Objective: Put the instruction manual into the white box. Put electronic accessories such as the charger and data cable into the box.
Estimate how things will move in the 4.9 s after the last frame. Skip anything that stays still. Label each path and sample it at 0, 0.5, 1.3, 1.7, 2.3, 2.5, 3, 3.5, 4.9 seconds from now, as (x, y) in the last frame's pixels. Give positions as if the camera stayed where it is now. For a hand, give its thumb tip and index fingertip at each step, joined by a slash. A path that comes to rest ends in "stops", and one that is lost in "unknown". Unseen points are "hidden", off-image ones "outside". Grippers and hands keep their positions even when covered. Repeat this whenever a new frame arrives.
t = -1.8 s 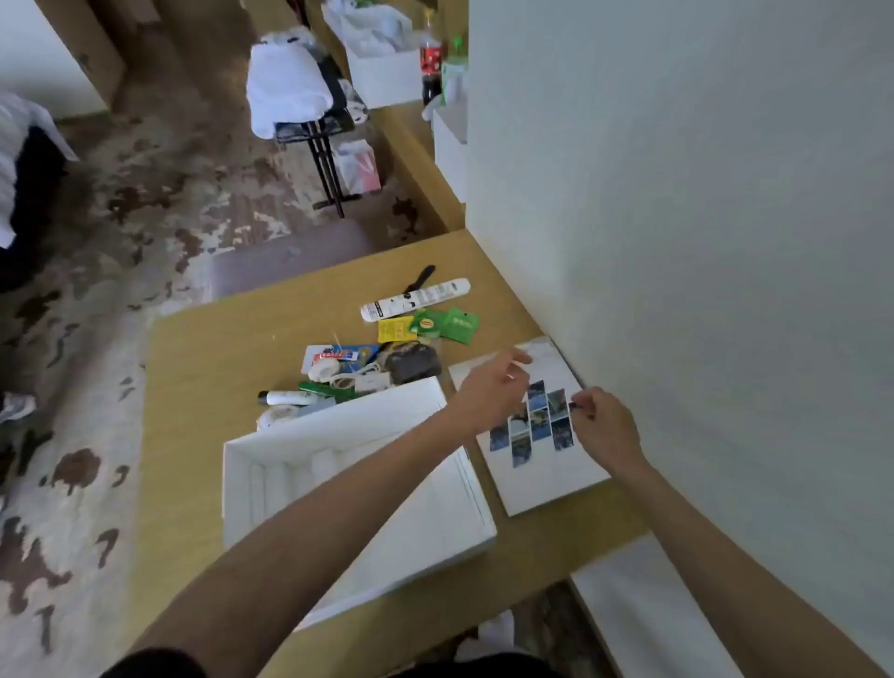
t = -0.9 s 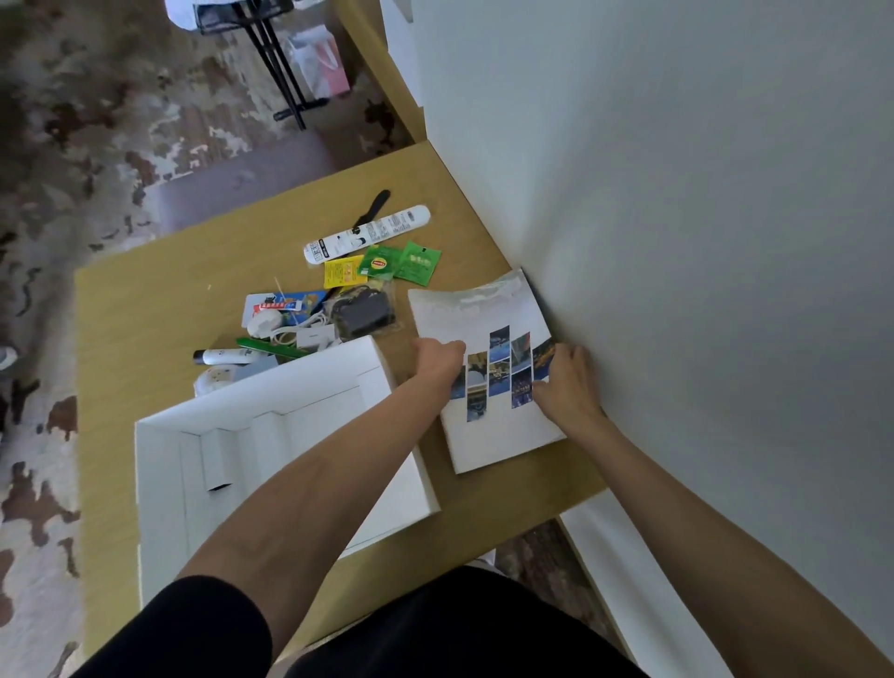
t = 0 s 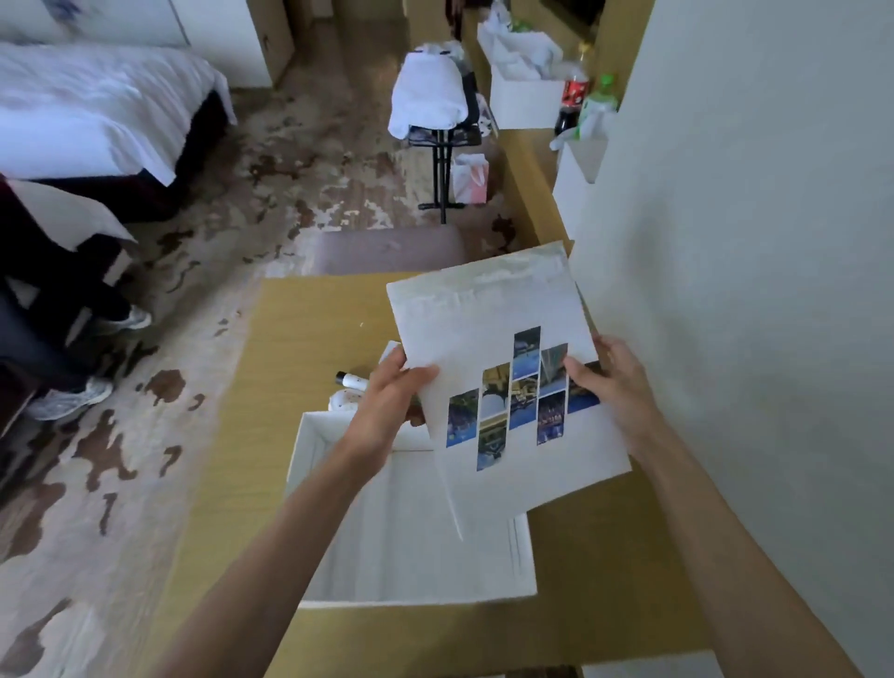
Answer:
white instruction manual with photo collage: (511, 387) (417, 443) (395, 512) (401, 515) (408, 516) stops
small light blue box: (384, 403) (384, 403) (384, 403) (384, 403) (384, 403) (384, 403) (392, 402) (383, 372) (366, 537)
left hand: (435, 369)/(441, 357) (286, 375)/(264, 343) (344, 437)/(359, 430) (341, 474)/(371, 430) (359, 423)/(367, 415) (349, 373)/(360, 371) (394, 406)/(384, 400) (387, 383)/(380, 369) (359, 544)/(365, 509)
right hand: (563, 359)/(574, 344) (428, 390)/(421, 385) (409, 458)/(410, 443) (442, 486)/(414, 446) (429, 395)/(421, 384) (435, 387)/(425, 376) (456, 394)/(446, 388) (471, 411)/(464, 411) (417, 546)/(415, 505)

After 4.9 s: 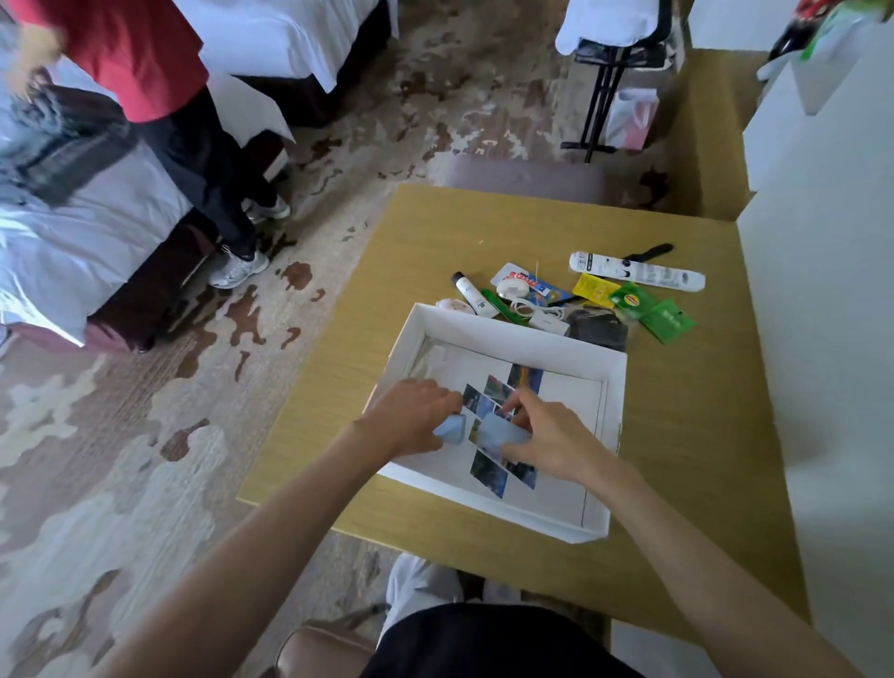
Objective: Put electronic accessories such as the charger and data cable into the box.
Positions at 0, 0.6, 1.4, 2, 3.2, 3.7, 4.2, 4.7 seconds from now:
small light blue box: (450, 429) (415, 452) (397, 455) stops
small light blue box: (499, 435) (452, 452) (441, 468) stops
white tube with black cap: (475, 295) (475, 295) (475, 295) (479, 307) (497, 386) (492, 424) (486, 425) (467, 424)
white charger block: (549, 323) (549, 323) (549, 323) (545, 321) (523, 407) (485, 482) stops
left hand: (442, 433)/(454, 405) (415, 453)/(418, 437) (435, 313)/(450, 315) (473, 291)/(491, 281) (481, 384)/(492, 367) (474, 414)/(484, 396) (458, 410)/(480, 405) (480, 379)/(494, 382)
right hand: (496, 452)/(503, 416) (462, 466)/(454, 433) (523, 348)/(518, 338) (553, 329)/(555, 315) (509, 422)/(524, 405) (474, 484)/(486, 472) (477, 480)/(476, 462) (481, 452)/(472, 438)

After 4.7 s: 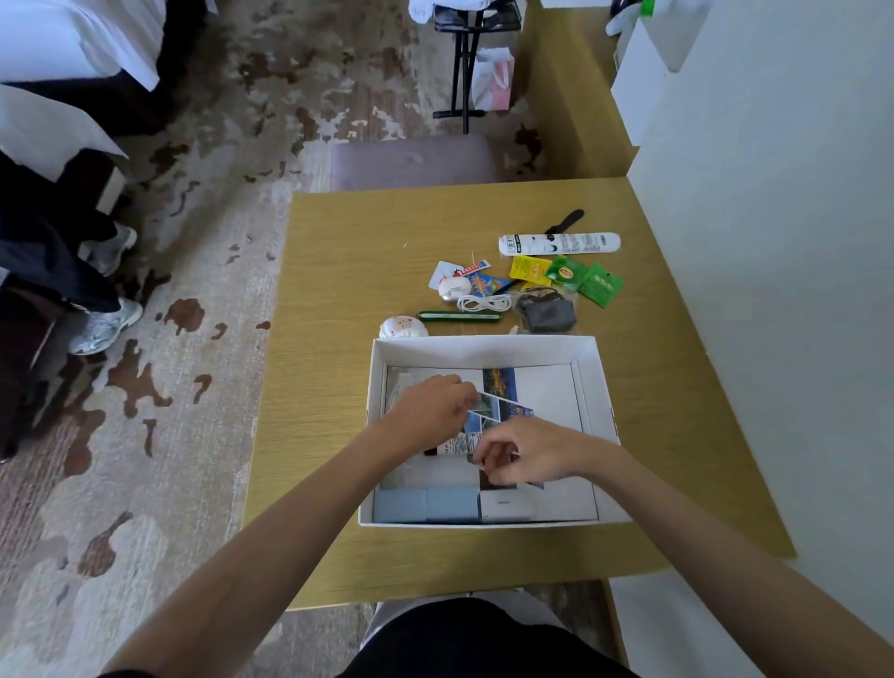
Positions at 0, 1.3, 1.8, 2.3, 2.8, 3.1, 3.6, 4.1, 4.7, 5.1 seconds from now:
long green pen-like stick: (460, 316) (452, 309) (440, 294) (482, 429) (484, 455) (475, 456) stops
small coiled white cable: (485, 302) (484, 302) (470, 290) (518, 359) (470, 385) (464, 382) (474, 378) (472, 380) (466, 386) (466, 386)
left hand: (463, 400)/(475, 397) (420, 303)/(427, 296) (403, 304)/(406, 290) (448, 426)/(458, 413) (460, 453)/(461, 427) (448, 407)/(445, 396) (481, 380)/(469, 377) (459, 384)/(454, 369) (455, 293)/(464, 295) (453, 329)/(460, 324)
right hand: (491, 475)/(475, 463) (511, 298)/(498, 291) (483, 298)/(478, 289) (516, 378)/(516, 361) (481, 395)/(478, 386) (482, 398)/(474, 371) (486, 374)/(481, 376) (486, 370)/(485, 352) (519, 319)/(508, 313) (506, 339)/(502, 339)

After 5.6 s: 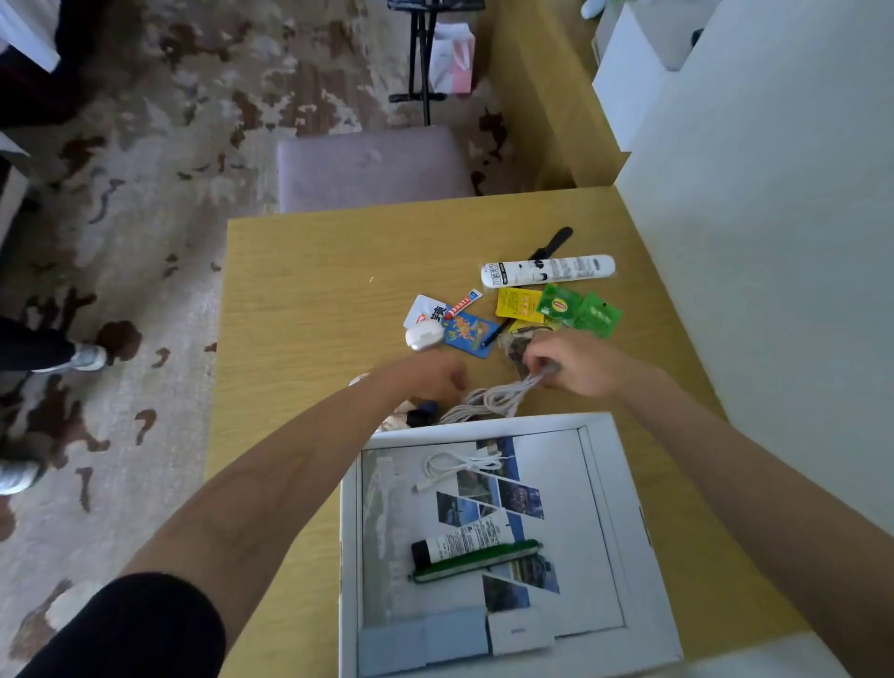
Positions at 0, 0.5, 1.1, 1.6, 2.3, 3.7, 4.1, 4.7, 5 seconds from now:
coiled white data cable: (513, 389) (546, 356) (525, 441) (480, 508) (462, 490) (457, 480) (467, 468) stops
coiled white data cable: (467, 410) (483, 399) (442, 365) (414, 471) (426, 506) (437, 500) (432, 522) (500, 542) (500, 552)
left hand: (458, 397)/(459, 392) (475, 405)/(458, 398) (432, 360)/(441, 362) (406, 481)/(414, 464) (403, 504)/(413, 474) (411, 502)/(411, 473) (412, 523)/(424, 504) (491, 522)/(487, 531) (499, 567)/(492, 557)
right hand: (540, 385)/(536, 380) (562, 370)/(571, 361) (545, 444)/(548, 433) (498, 499)/(505, 493) (490, 479)/(488, 493) (490, 484)/(496, 471) (480, 505)/(480, 441) (499, 571)/(507, 490) (507, 574)/(502, 540)

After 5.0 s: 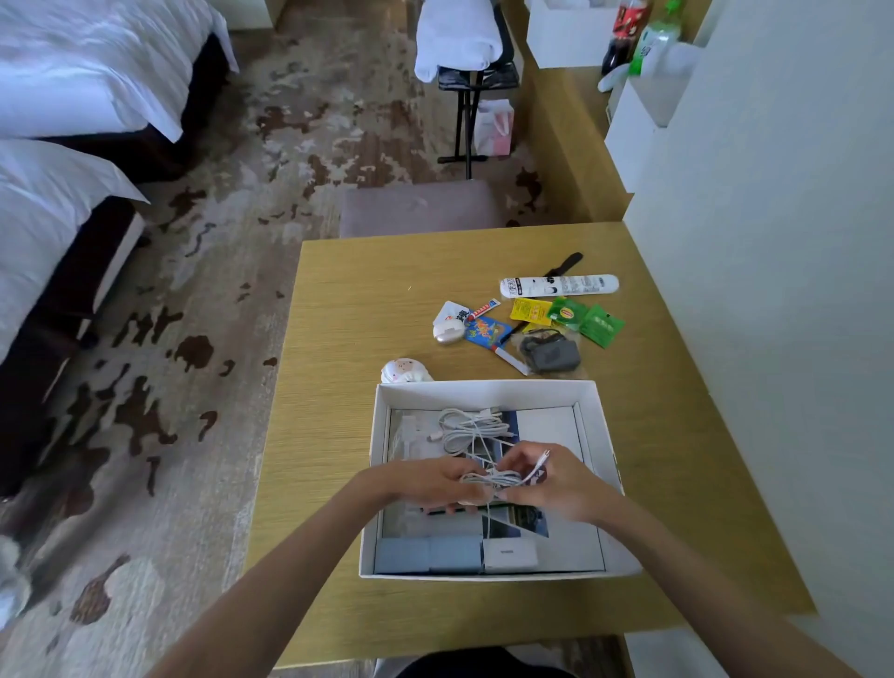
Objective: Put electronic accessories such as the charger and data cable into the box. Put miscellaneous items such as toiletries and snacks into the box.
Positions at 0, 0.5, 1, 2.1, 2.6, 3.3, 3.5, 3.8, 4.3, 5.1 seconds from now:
coiled white data cable: (493, 478) (476, 455) (483, 447) (479, 446) stops
mini red and blue toothpaste tube: (482, 309) (482, 309) (482, 309) (482, 309) (482, 309) (482, 309) (482, 309) (482, 309) (494, 307) (470, 370)
mini white tube with red cap: (511, 361) (511, 361) (511, 361) (511, 361) (511, 361) (511, 361) (511, 361) (498, 350) (518, 349) (493, 370)
left hand: (491, 488)/(488, 490) (464, 463)/(462, 437) (458, 442)/(479, 433) (466, 459)/(457, 439) (458, 464)/(450, 453) (433, 380)/(441, 381) (424, 341)/(437, 345) (448, 324)/(450, 321) (485, 306)/(479, 296) (462, 373)/(471, 365)
right hand: (498, 500)/(497, 474) (488, 466)/(488, 448) (489, 461)/(491, 444) (489, 454)/(496, 441) (486, 455)/(494, 447) (523, 366)/(513, 362) (513, 336)/(506, 336) (500, 347)/(499, 340) (513, 347)/(519, 346) (486, 374)/(483, 366)

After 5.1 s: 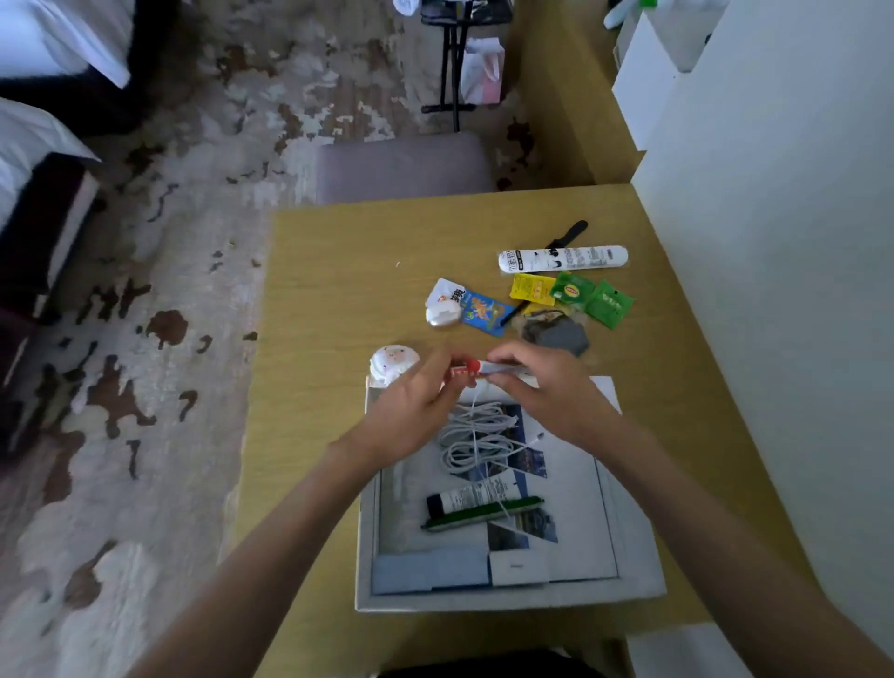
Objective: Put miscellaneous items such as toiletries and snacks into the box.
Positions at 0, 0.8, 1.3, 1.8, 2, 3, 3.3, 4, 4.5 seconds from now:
mini red and blue toothpaste tube: (472, 369) (455, 526) (469, 532) stops
mini white tube with red cap: (499, 368) (475, 528) (487, 540) stops
white patterned round pad: (394, 363) (394, 363) (399, 364) (403, 364) (386, 353) (293, 405) (285, 390) (437, 358) (491, 406)
white patterned round pad: (398, 392) (398, 392) (398, 392) (398, 392) (398, 392) (403, 369) (404, 362) (475, 314) (485, 379)
left hand: (464, 375)/(474, 365) (408, 461)/(432, 455) (424, 337)/(437, 334) (405, 383)/(398, 338) (390, 367)/(374, 343) (278, 397)/(272, 390) (278, 393)/(269, 387) (420, 343)/(417, 347) (453, 369)/(491, 379)
right hand: (492, 374)/(487, 364) (474, 522)/(475, 503) (524, 344)/(513, 332) (455, 346)/(450, 342) (437, 347)/(430, 344) (388, 373)/(391, 386) (383, 338)/(387, 347) (524, 285)/(512, 270) (520, 405)/(531, 340)

